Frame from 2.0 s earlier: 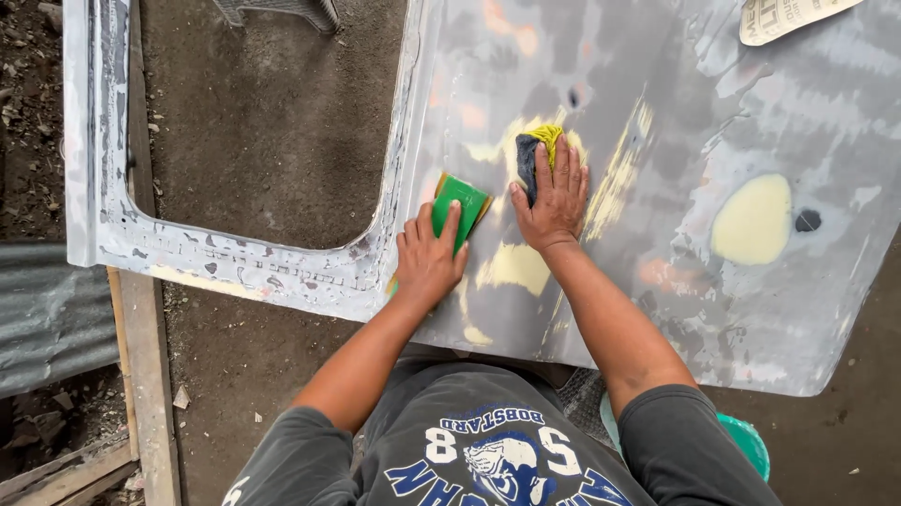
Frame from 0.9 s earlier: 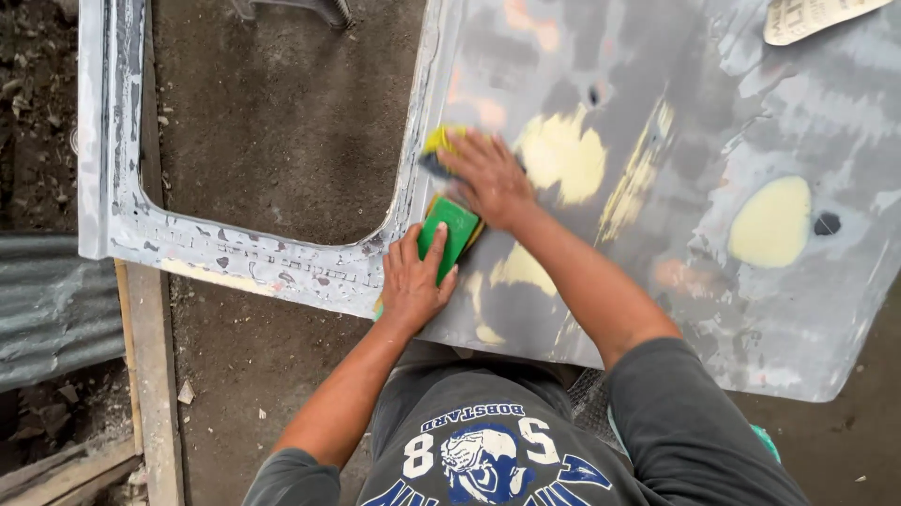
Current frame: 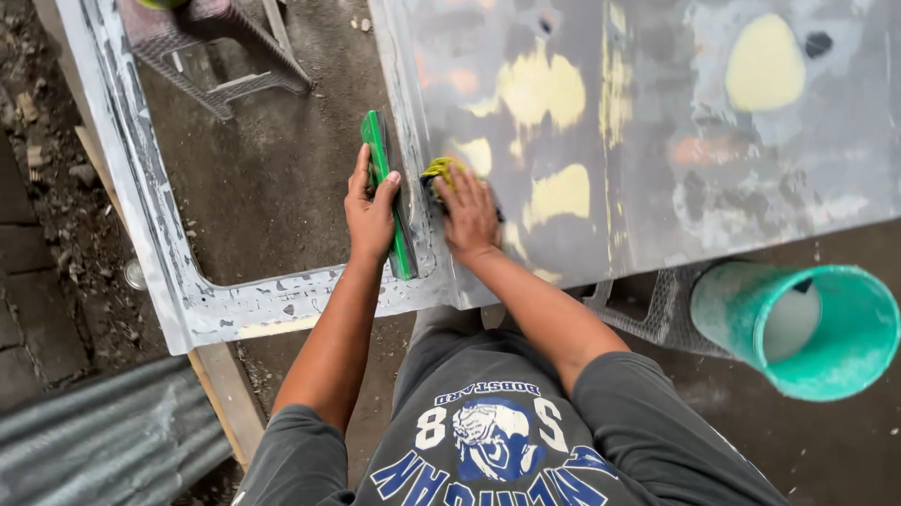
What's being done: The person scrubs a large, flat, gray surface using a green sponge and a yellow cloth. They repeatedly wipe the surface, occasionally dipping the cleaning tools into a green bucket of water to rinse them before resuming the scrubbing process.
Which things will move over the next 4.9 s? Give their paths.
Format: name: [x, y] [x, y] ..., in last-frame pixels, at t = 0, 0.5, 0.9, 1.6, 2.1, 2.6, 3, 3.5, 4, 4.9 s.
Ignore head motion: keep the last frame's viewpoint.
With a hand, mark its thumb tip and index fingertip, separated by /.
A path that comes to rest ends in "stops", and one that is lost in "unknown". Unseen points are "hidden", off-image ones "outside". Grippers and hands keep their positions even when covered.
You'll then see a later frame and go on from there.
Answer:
green sanding block: [389, 195] [398, 202] [379, 213] [682, 258] [830, 356] [853, 339] [849, 338] [848, 346] [844, 340] [834, 332]
yellow and gray cloth: [448, 183] [601, 186] [435, 227] [744, 262] [884, 387] [874, 359] [893, 354] [838, 341] [850, 341] [835, 341]
left hand: [396, 179]/[368, 147] [407, 187]/[384, 152] [382, 193]/[362, 161] [705, 233]/[714, 222] [878, 350]/[864, 333] [900, 338]/[885, 333] outside/[889, 331] [889, 341]/[881, 338] [894, 338]/[882, 329] [862, 337]/[843, 324]
right hand: [447, 213]/[437, 176] [582, 210]/[608, 180] [443, 246]/[431, 219] [725, 273]/[753, 251] outside [875, 357]/[873, 352] [891, 356]/[888, 347] [836, 338]/[834, 335] [847, 341]/[839, 332] [804, 347]/[806, 349]

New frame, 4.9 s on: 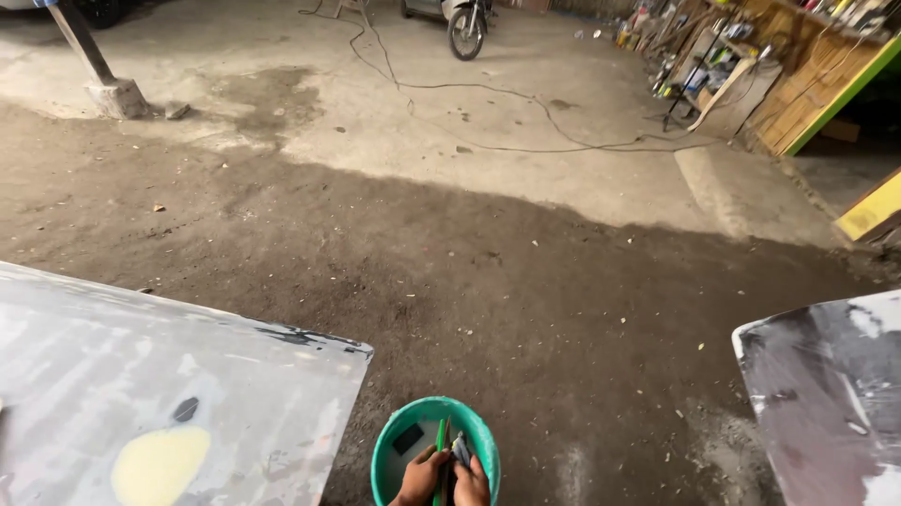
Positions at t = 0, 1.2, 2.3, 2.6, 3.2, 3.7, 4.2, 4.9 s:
green sanding block: [442, 464] outside outside outside [452, 466] outside outside outside
yellow and gray cloth: [462, 453] hidden [433, 489] [437, 467] [454, 443] outside outside outside
left hand: [447, 451]/[443, 446] [428, 464]/[424, 469] [423, 475]/[423, 477] [419, 468]/[423, 476] [440, 440]/[448, 429] outside outside outside
right hand: [455, 489]/[466, 476] [438, 472]/[444, 473] [431, 486]/[440, 480] [434, 471]/[438, 456] [458, 426]/[456, 413] outside outside outside

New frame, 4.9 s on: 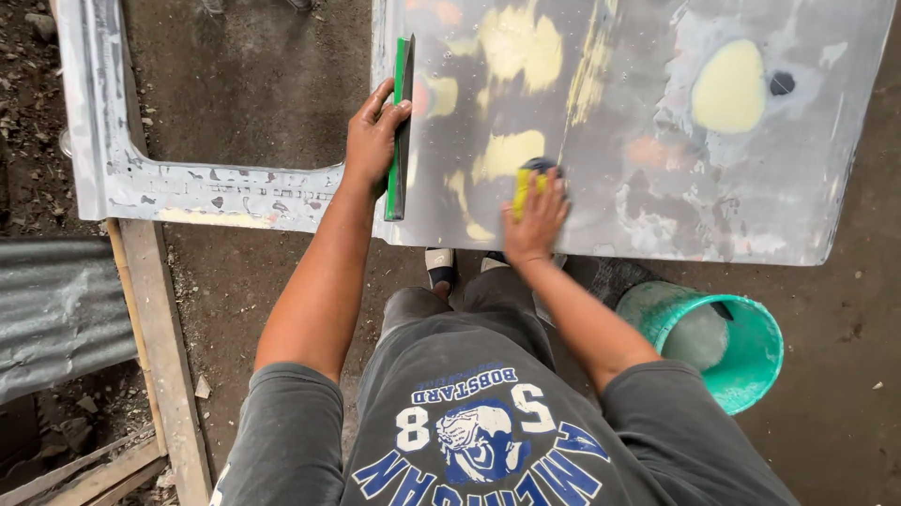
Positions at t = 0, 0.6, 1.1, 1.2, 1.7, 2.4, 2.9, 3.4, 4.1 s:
green sanding block: [400, 128] [398, 133] [397, 164] [395, 156] [450, 157] [457, 130] [466, 130] [473, 65] [473, 110]
yellow and gray cloth: [538, 187] [476, 206] outside [430, 4] [574, 62] [541, 40] stops
left hand: [406, 109]/[394, 81] [412, 112]/[387, 80] [410, 147]/[378, 119] [407, 138]/[372, 112] [472, 163]/[455, 121] [481, 136]/[466, 90] [487, 136]/[475, 86] [499, 77]/[483, 24] [496, 118]/[481, 68]
right hand: [503, 202]/[533, 170] [471, 237]/[456, 209] [469, 6]/outside [429, 43]/outside [538, 102]/[547, 63] [518, 68]/[529, 32] stops

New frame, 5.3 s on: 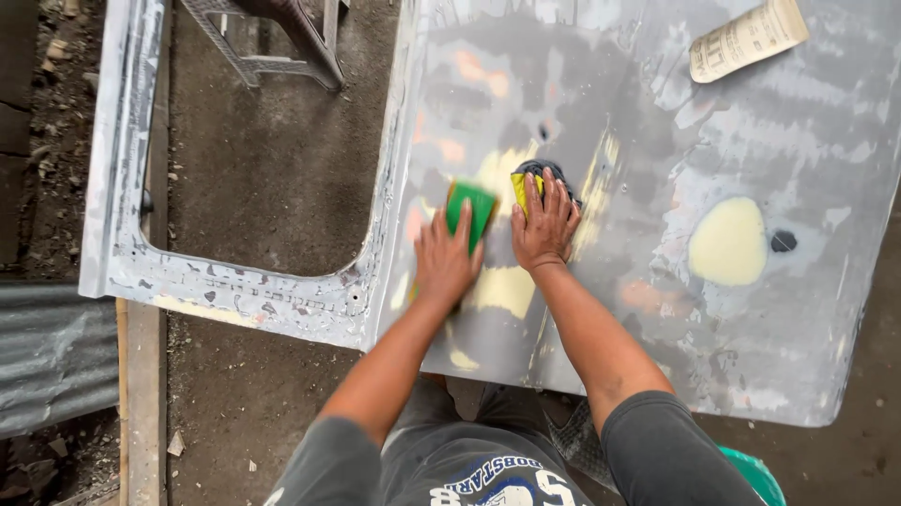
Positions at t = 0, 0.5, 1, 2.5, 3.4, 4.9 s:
green sanding block: [456, 236] [469, 185] [467, 190] [435, 235] [423, 223] [414, 279]
left hand: [479, 246]/[464, 201] [491, 195]/[474, 151] [491, 203]/[476, 158] [458, 242]/[443, 200] [448, 228]/[430, 188] [439, 277]/[422, 238]

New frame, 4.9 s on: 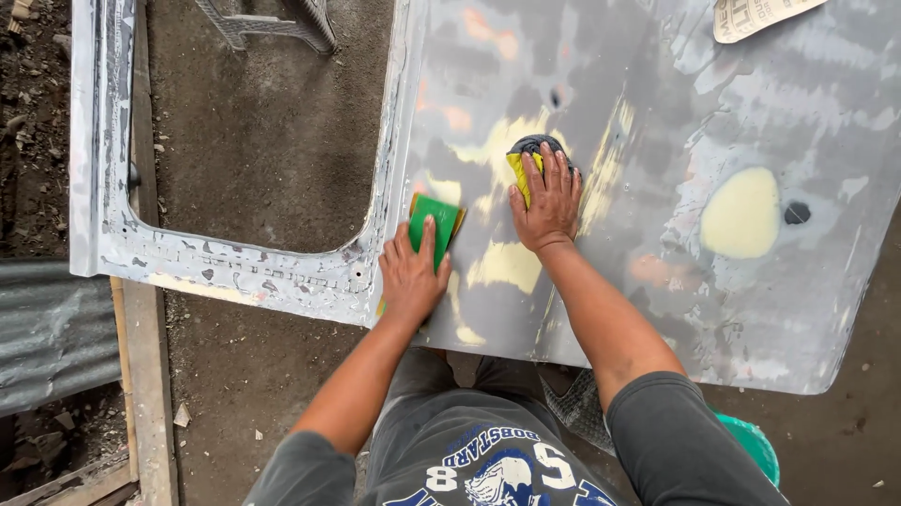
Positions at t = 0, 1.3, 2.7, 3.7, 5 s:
green sanding block: [421, 253] [425, 241] [422, 176] [421, 231] [423, 250]
left hand: [447, 251]/[429, 210] [447, 242]/[429, 200] [446, 182]/[424, 138] [447, 229]/[427, 185] [449, 248]/[430, 207]

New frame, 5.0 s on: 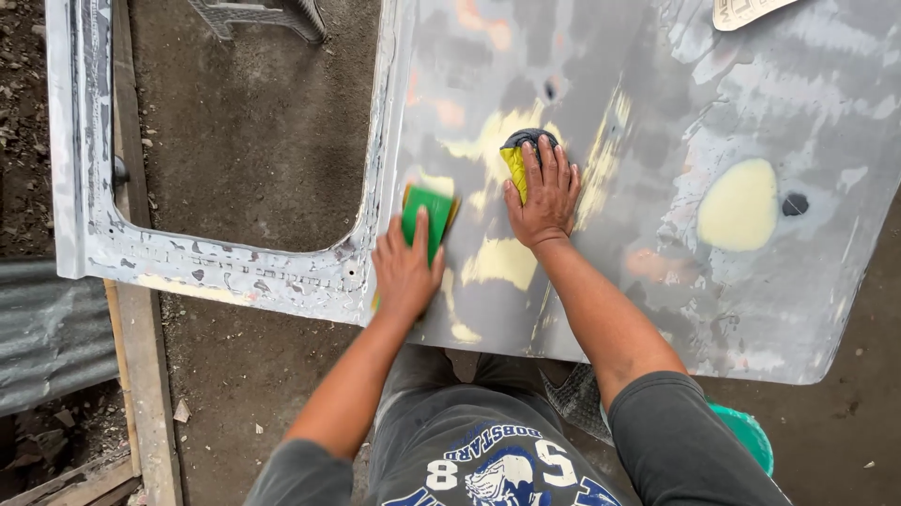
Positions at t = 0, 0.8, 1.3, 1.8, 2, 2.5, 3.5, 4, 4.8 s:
green sanding block: [415, 245] [427, 239] [423, 251] [420, 166] [405, 259] [412, 182] [421, 180] [412, 247] [413, 173]
left hand: [442, 242]/[422, 200] [450, 242]/[432, 200] [448, 253]/[431, 208] [446, 172]/[422, 125] [431, 256]/[412, 214] [437, 190]/[415, 145] [450, 185]/[428, 141] [439, 244]/[419, 201] [439, 181]/[413, 138]

